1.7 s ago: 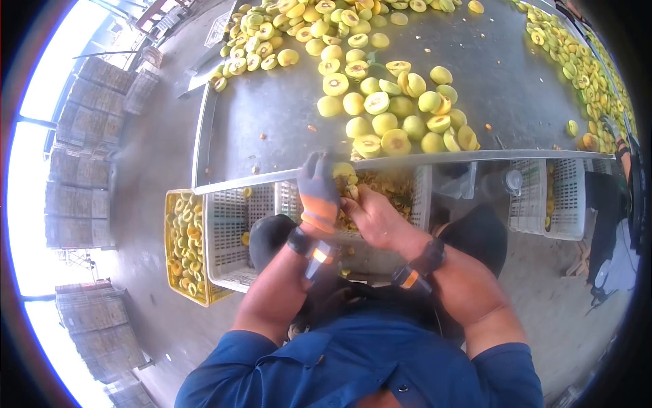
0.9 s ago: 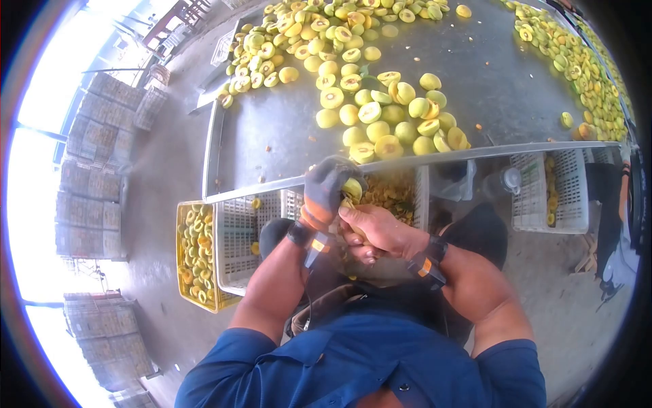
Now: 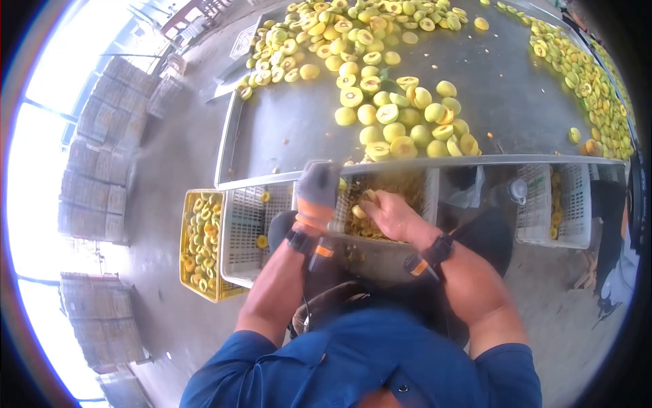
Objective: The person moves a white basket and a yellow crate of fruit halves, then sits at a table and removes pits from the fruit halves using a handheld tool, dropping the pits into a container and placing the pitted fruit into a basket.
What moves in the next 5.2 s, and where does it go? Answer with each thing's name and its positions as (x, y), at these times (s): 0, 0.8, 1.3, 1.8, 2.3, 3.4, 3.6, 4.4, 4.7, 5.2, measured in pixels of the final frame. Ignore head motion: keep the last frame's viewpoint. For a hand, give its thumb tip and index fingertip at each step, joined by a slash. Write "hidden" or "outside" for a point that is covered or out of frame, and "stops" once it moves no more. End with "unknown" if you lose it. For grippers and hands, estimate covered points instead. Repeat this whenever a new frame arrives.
pitting tool with yellowish handle: (368, 197) (370, 185) (381, 168) (376, 177) (366, 201) (409, 157) (406, 155) (381, 185) stops
yellow-green peach half: (345, 116) (349, 109) (360, 145) (365, 164) (335, 175) hidden hidden hidden hidden hidden
yellow-green peach half: (378, 151) (378, 151) (378, 151) (378, 151) (378, 151) (381, 151) (382, 157) (367, 178) (366, 179) (367, 173)
left hand: (330, 170)/(332, 169) (357, 117)/(337, 104) (356, 154)/(363, 139) (363, 165)/(367, 148) (326, 170)/(334, 162) (379, 156)/(377, 139) (378, 157)/(376, 140) (363, 167)/(376, 147) (364, 169)/(377, 149) (362, 165)/(361, 151)
right hand: (362, 204)/(368, 207) (365, 192)/(376, 194) (375, 170)/(369, 182) (370, 179)/(369, 191) (366, 205)/(370, 224) (398, 158)/(397, 158) (394, 160)/(379, 171) (379, 198)/(389, 195) (378, 196)/(388, 193) (372, 198)/(375, 195)

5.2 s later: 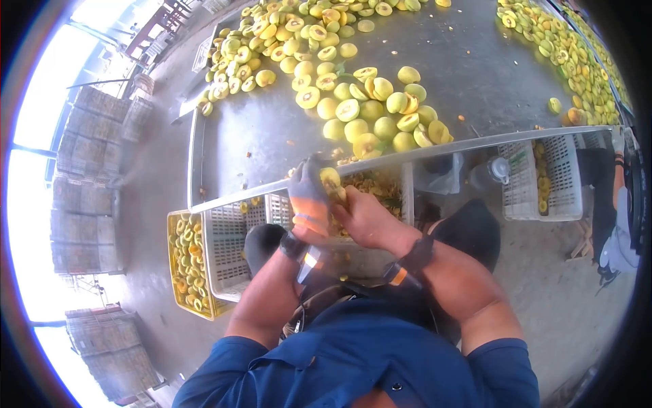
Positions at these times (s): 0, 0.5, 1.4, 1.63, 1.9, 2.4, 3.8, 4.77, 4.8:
pitting tool with yellowish handle: (339, 194) (340, 197) (342, 194) (343, 195) (343, 190) (339, 209) (422, 128) (367, 138) (365, 140)
yellow-green peach half: (367, 146) (367, 146) (367, 146) (367, 146) (367, 146) (367, 146) (377, 139) (207, 212) (208, 216)
left hand: (321, 172)/(319, 157) (327, 162)/(332, 164) (337, 162)/(336, 162) (332, 167)/(336, 158) (330, 166)/(333, 150) (324, 165)/(332, 151) (371, 144)/(376, 129) (212, 215)/(198, 211) (212, 219)/(199, 216)
right hand: (333, 208)/(339, 202) (330, 212)/(324, 205) (331, 207)/(333, 210) (335, 208)/(334, 213) (332, 202)/(333, 211) (332, 225)/(334, 233) (400, 131)/(402, 137) (352, 149)/(355, 154) (350, 151)/(354, 155)

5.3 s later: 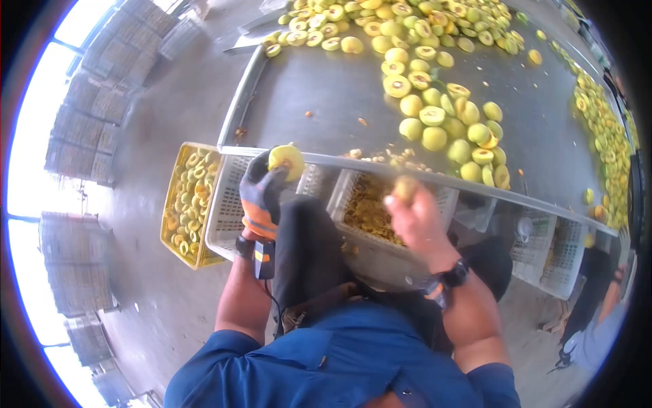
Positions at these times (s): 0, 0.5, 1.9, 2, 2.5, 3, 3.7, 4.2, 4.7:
pitting tool with yellowish handle: (404, 190) (407, 198) (402, 199) (400, 198) (398, 192) (395, 196) (394, 210) (392, 221) (404, 204)
yellow-green peach half: (285, 162) (396, 177) (395, 184) (393, 181) (395, 185) (394, 188) (395, 187) (373, 173) hidden
left hand: (280, 166)/(278, 156) (390, 187)/(379, 169) (390, 189)/(394, 163) (390, 185)/(395, 161) (386, 169)/(393, 156) (384, 173)/(395, 162) (384, 175)/(388, 157) (365, 161)/(373, 152) (354, 136)/(348, 112)
right hand: (391, 198)/(394, 195) (399, 211)/(400, 200) (398, 217)/(404, 206) (396, 214)/(399, 205) (394, 206)/(399, 201) (391, 210)/(393, 198) (383, 226)/(383, 229) (379, 237)/(383, 244) (395, 216)/(394, 218)

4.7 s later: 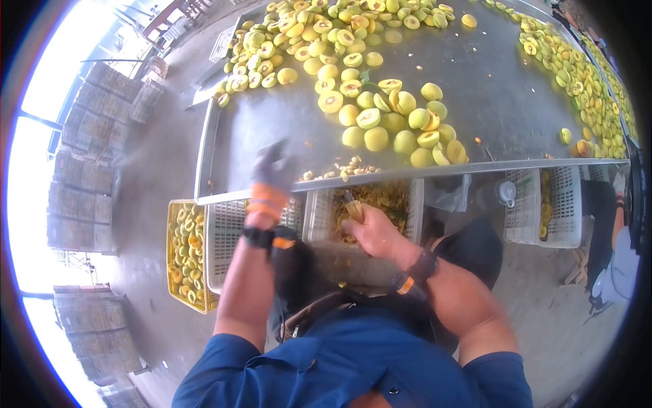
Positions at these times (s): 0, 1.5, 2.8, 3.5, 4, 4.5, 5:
pitting tool with yellowish handle: (354, 209) (356, 198) (349, 205) (366, 198) (374, 185) (397, 159) (358, 181)
yellow-green peach half: (354, 137) (349, 180) (337, 205) hidden hidden hidden hidden
pale yellow peach half: (368, 118) (368, 118) (368, 118) (368, 118) (369, 119) (365, 155) (337, 169)
left hand: (293, 162)/(283, 143) (342, 167)/(345, 159) (331, 203)/(334, 186) (289, 146)/(288, 140) (374, 122)/(359, 111) (363, 169)/(357, 139) (334, 178)/(334, 153)
right hand: (347, 223)/(350, 224) (348, 211)/(347, 213) (337, 222)/(345, 209) (366, 211)/(372, 204) (372, 197)/(378, 190) (379, 163)/(371, 165) (352, 196)/(359, 184)

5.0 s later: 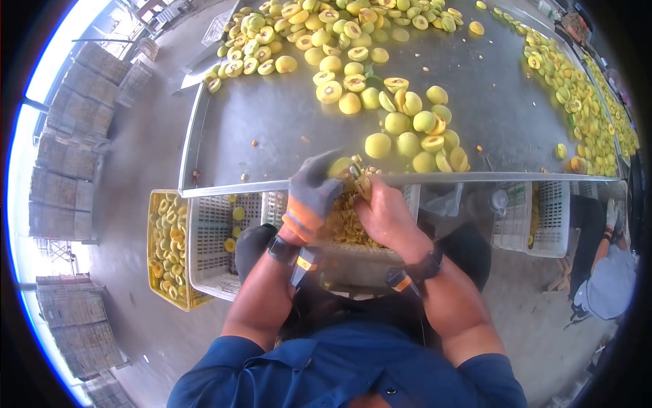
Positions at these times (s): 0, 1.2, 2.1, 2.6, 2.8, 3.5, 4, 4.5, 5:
pitting tool with yellowish handle: (363, 184) (344, 224) (389, 201) (399, 192) (398, 195) (384, 204) (382, 206) (374, 209) (361, 206)
pale yellow peach half: (341, 169) (350, 204) hidden hidden hidden hidden hidden hidden hidden
yellow-green peach half: (378, 146) (378, 146) (388, 145) (369, 163) (376, 174) (360, 185) (359, 192) (351, 192) (341, 193)
left hand: (338, 180)/(339, 152) (347, 188)/(355, 188) (391, 152)/(390, 131) (367, 170)/(375, 143) (375, 178)/(384, 152) (365, 186)/(368, 167) (371, 202)/(375, 172) (356, 201)/(361, 162) (338, 203)/(346, 171)
right hand: (357, 200)/(363, 187) (333, 244)/(340, 252) (378, 214)/(376, 207) (386, 204)/(383, 208) (386, 211)/(376, 209) (379, 217)/(385, 201) (381, 224)/(388, 212) (369, 229)/(361, 215) (365, 226)/(362, 214)

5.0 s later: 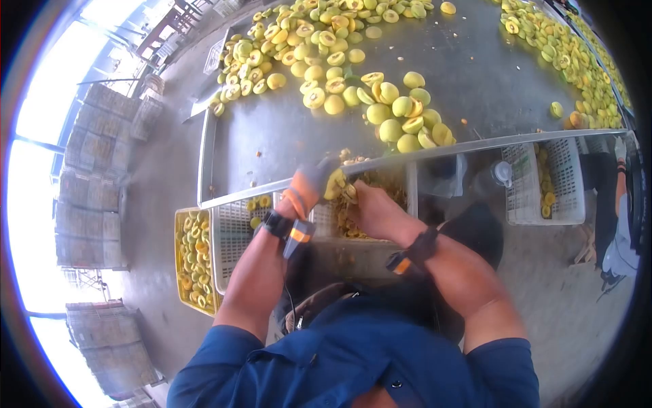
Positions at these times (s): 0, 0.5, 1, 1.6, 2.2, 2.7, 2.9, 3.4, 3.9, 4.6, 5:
pitting tool with yellowish handle: (347, 190) (349, 194) (348, 191) (347, 194) (340, 209) (345, 214) (349, 217) (371, 172) (364, 174) (352, 181) (347, 191)
yellow-green peach half: (334, 184) (332, 185) (335, 179) (342, 175) (341, 189) (290, 187) (234, 214) hidden hidden hidden hidden
yellow-green peach half: hidden hidden hidden hidden hidden hidden hidden hidden (327, 117) (338, 166) (338, 175)
left hand: (332, 193)/(333, 163) (333, 185)/(336, 157) (337, 181)/(335, 155) (332, 165)/(338, 154) (344, 183)/(350, 169) (281, 182)/(282, 168) (229, 200)/(229, 198) (385, 94)/(398, 77) (326, 124)/(327, 110) (325, 160)/(333, 149) (326, 162)/(326, 151)
right hand: (353, 207)/(350, 198) (349, 207)/(347, 198) (341, 208)/(332, 202) (338, 212)/(341, 218) (331, 227)/(333, 230) (339, 234)/(345, 240) (341, 232)/(348, 238) (360, 184)/(358, 180) (354, 186)/(352, 180) (348, 195)/(343, 193) (340, 208)/(336, 211)

